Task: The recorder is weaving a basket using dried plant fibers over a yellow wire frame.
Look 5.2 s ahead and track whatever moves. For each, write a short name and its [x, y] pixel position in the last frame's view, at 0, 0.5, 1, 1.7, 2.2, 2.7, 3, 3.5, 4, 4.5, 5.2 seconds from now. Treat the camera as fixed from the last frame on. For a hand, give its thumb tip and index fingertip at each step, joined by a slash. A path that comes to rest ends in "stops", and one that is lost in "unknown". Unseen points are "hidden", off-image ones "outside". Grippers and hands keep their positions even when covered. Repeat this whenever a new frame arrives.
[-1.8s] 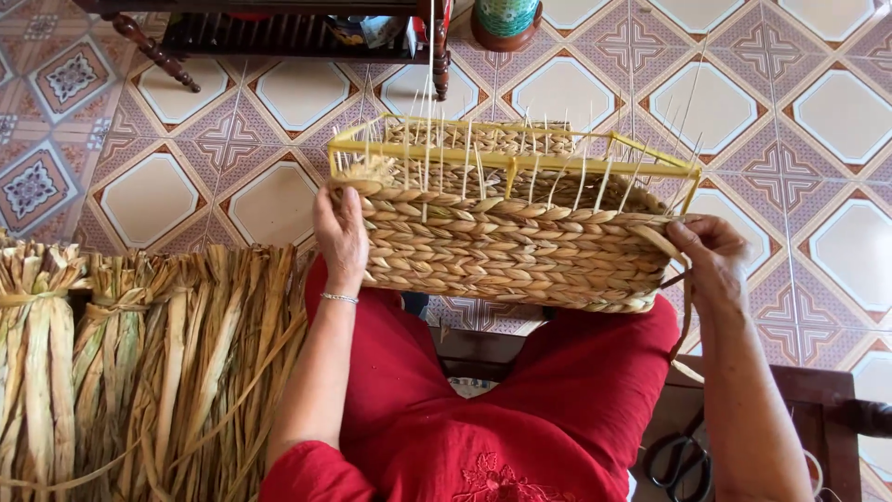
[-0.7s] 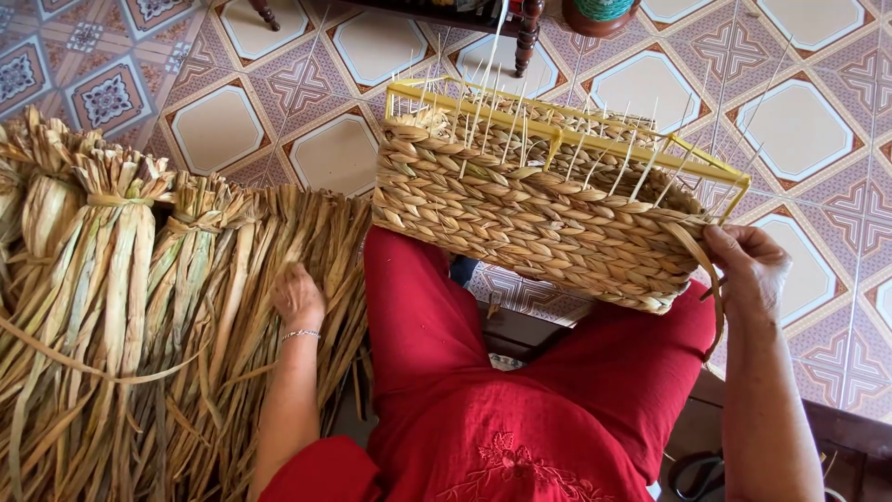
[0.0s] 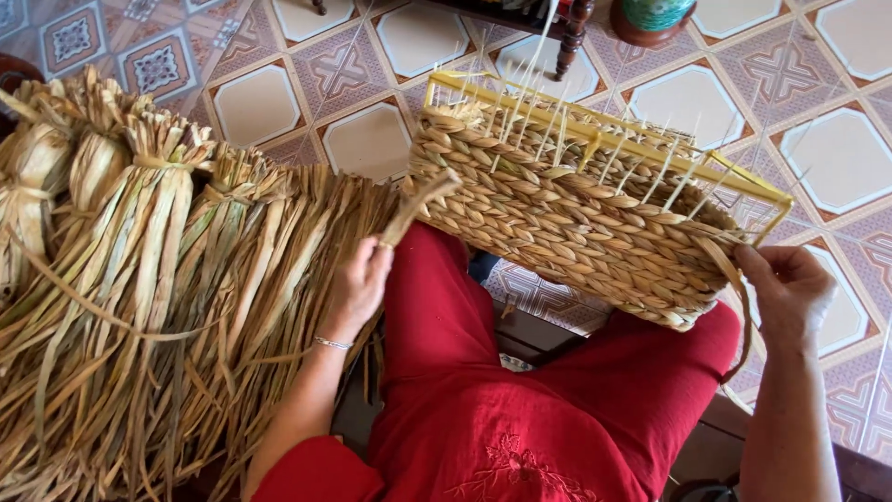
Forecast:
long dried fiber strand: [386, 244] [478, 292] [629, 299] [639, 325] [586, 349] [587, 344] [592, 347] [601, 356] [608, 362] [596, 351] [587, 346]
black scissors: [704, 492] [704, 492] [704, 492] [704, 492] [704, 492] [753, 500] [794, 477] [760, 359] [766, 366] [821, 415] [720, 476]
left hand: [381, 252]/[385, 248] [562, 289]/[569, 269] [669, 299]/[675, 276] [688, 305]/[684, 305] [677, 278]/[665, 280] [664, 268]/[667, 261] [662, 268]/[660, 269] [656, 279]/[660, 278] [666, 282]/[675, 291] [659, 270]/[656, 274] [659, 283]/[661, 278]
right hand: [747, 256]/[752, 264] [658, 285]/[651, 273] [684, 297]/[680, 280] [708, 314]/[727, 293] [714, 478]/[731, 487] outside [720, 455]/[778, 451] [647, 378]/[713, 342] [649, 381]/[707, 347] [736, 412]/[772, 403] [684, 482]/[727, 487]

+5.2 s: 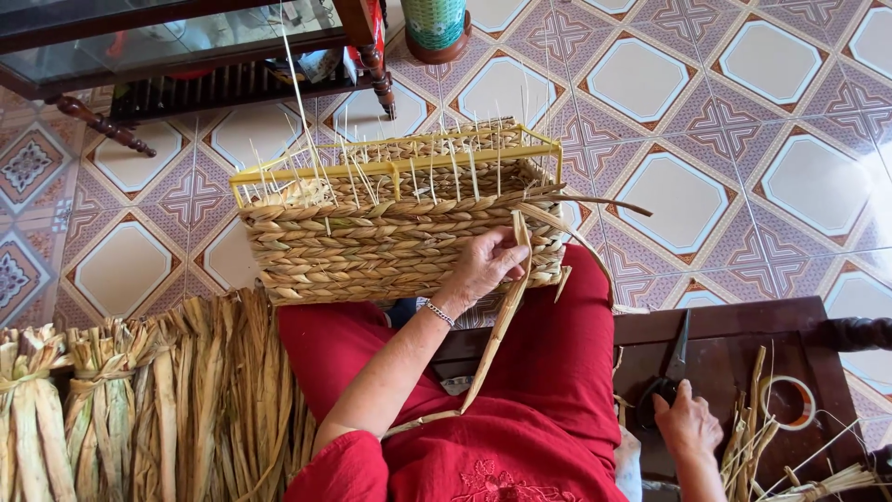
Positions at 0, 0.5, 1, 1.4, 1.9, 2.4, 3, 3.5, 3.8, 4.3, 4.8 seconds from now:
long dried fiber strand: [498, 335] [501, 329] [547, 224] [690, 237] [671, 254] [684, 238] [624, 292] [609, 294] [592, 250] [709, 116] [538, 95]
left hand: [525, 249]/[528, 243] [551, 256]/[542, 241] [520, 204]/[522, 191] [516, 215]/[506, 214] [515, 193]/[511, 181] [516, 192]/[529, 190] [550, 199]/[536, 197] [529, 193]/[523, 196] [532, 183]/[537, 146] [554, 202]/[553, 191] [541, 190]/[535, 186]
right hand: [656, 394]/[691, 378] [565, 254]/[568, 240] [876, 137]/[870, 121] [534, 207]/[549, 201] [542, 216]/[553, 206] [574, 211]/[576, 205] [587, 175]/[588, 180] [548, 203]/[572, 206] [560, 239]/[585, 215] [596, 157]/[599, 157] [554, 175]/[556, 169]

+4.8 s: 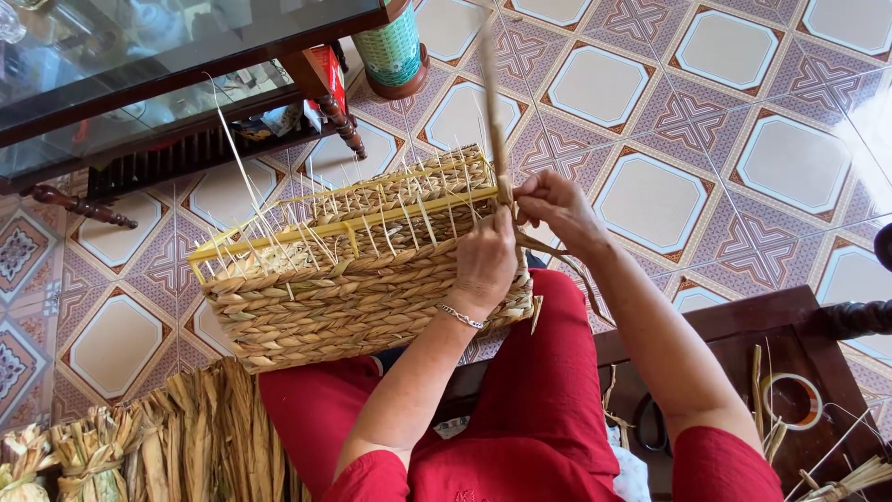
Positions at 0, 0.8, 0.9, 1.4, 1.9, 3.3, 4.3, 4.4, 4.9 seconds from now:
woven basket with yellow wire frame: [365, 265] [363, 270] [362, 268] [362, 268] [367, 266] [442, 268] [403, 276] [399, 282] [373, 293]
long dried fiber strand: [495, 125] [414, 211] [414, 210] [464, 218] [591, 224] [497, 308] hidden hidden hidden
left hand: [511, 218]/[505, 215] [519, 221]/[510, 230] [518, 221]/[513, 228] [521, 216]/[511, 229] [519, 218]/[510, 235] [330, 298]/[333, 292] [338, 333]/[340, 308] [326, 333]/[331, 307] [316, 328]/[265, 308]
right hand: [521, 201]/[523, 194] [548, 208]/[553, 197] [531, 204]/[536, 192] [565, 196]/[588, 155] [634, 215]/[619, 217] [542, 360]/[545, 358] [347, 309]/[358, 299] [349, 316]/[354, 303] [350, 323]/[351, 312]

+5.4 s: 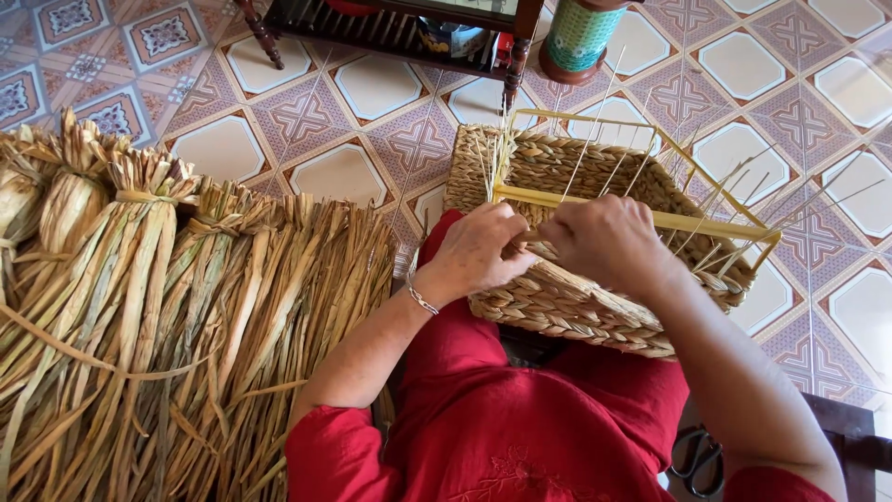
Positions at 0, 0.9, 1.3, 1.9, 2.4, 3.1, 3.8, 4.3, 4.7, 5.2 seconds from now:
long dried fiber strand: hidden hidden [337, 250] [393, 263] [595, 321] [638, 299] [656, 294] [710, 268] [642, 259] [695, 271]
left hand: [528, 256]/[514, 245] [513, 231]/[499, 192] [355, 248]/[351, 251] [384, 257]/[389, 256] [486, 253]/[485, 239] [498, 256]/[498, 252] [519, 220]/[537, 182] [515, 257]/[552, 232] [560, 278]/[537, 253] [526, 256]/[523, 263]
right hand: [550, 221]/[573, 236] [561, 254]/[577, 257] [565, 248]/[580, 253] [545, 271]/[543, 258] [792, 242]/[773, 242] [530, 243]/[540, 238] [546, 288]/[568, 275] [606, 246]/[622, 244] [610, 242]/[624, 248] [568, 249]/[600, 242]

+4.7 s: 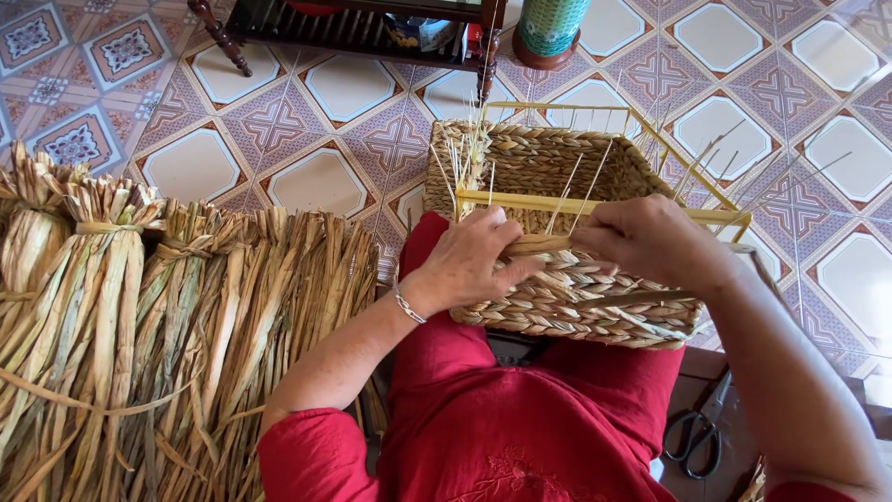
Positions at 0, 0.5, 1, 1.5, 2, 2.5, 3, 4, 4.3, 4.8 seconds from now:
long dried fiber strand: [613, 248] [665, 258] [595, 285] [577, 259] hidden hidden hidden hidden hidden hidden
left hand: [535, 273]/[511, 250] [499, 254]/[496, 262] [523, 222]/[519, 185] [508, 255]/[546, 227] [556, 269]/[543, 249] [532, 265]/[521, 268] [553, 236]/[559, 199] [567, 267]/[573, 242] [555, 273]/[544, 271] [563, 251]/[552, 251]
right hand: [581, 234]/[595, 239] [540, 244]/[571, 235] [543, 300]/[565, 251] [588, 275]/[583, 255] [598, 246]/[597, 248] [567, 247]/[589, 246] [565, 310]/[589, 266] [635, 266]/[640, 263] [578, 267]/[602, 253] [587, 284]/[604, 287]

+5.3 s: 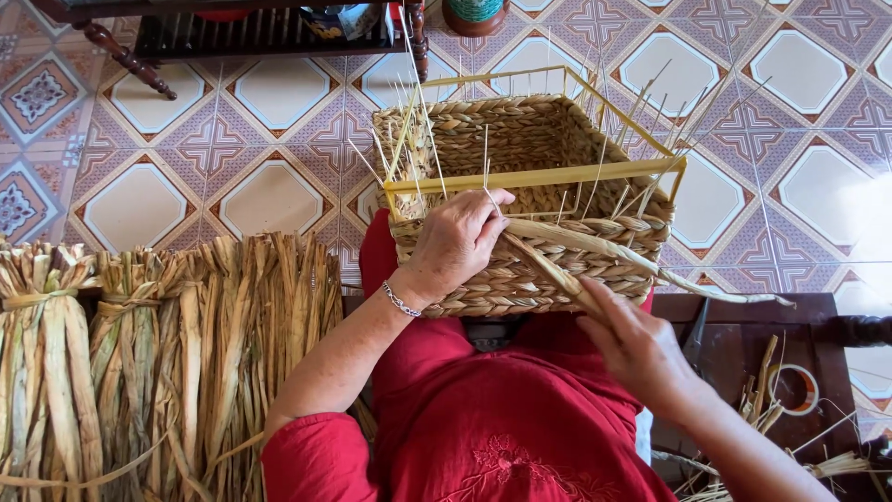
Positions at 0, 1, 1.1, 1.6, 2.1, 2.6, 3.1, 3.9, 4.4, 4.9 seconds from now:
woven basket with yellow wire frame: [523, 198] [522, 196] [525, 197] [527, 192] [528, 196] [530, 192] [531, 184] [537, 187] [530, 194] [534, 183]
left hand: [506, 219]/[509, 198] [501, 265]/[516, 243] [499, 272]/[514, 248] [386, 101]/[394, 97] [495, 244]/[522, 243] [521, 245]/[531, 244] [486, 183]/[480, 189] [480, 124]/[486, 128] [542, 234]/[534, 237] [561, 227]/[571, 224]
right hand: [579, 328]/[587, 278] [531, 268]/[528, 258] [532, 263]/[520, 249] [533, 258]/[526, 237] [539, 267]/[524, 230] [541, 255]/[539, 238] [520, 271]/[517, 246] [526, 268]/[517, 246] [530, 271]/[524, 258] [593, 244]/[595, 229]

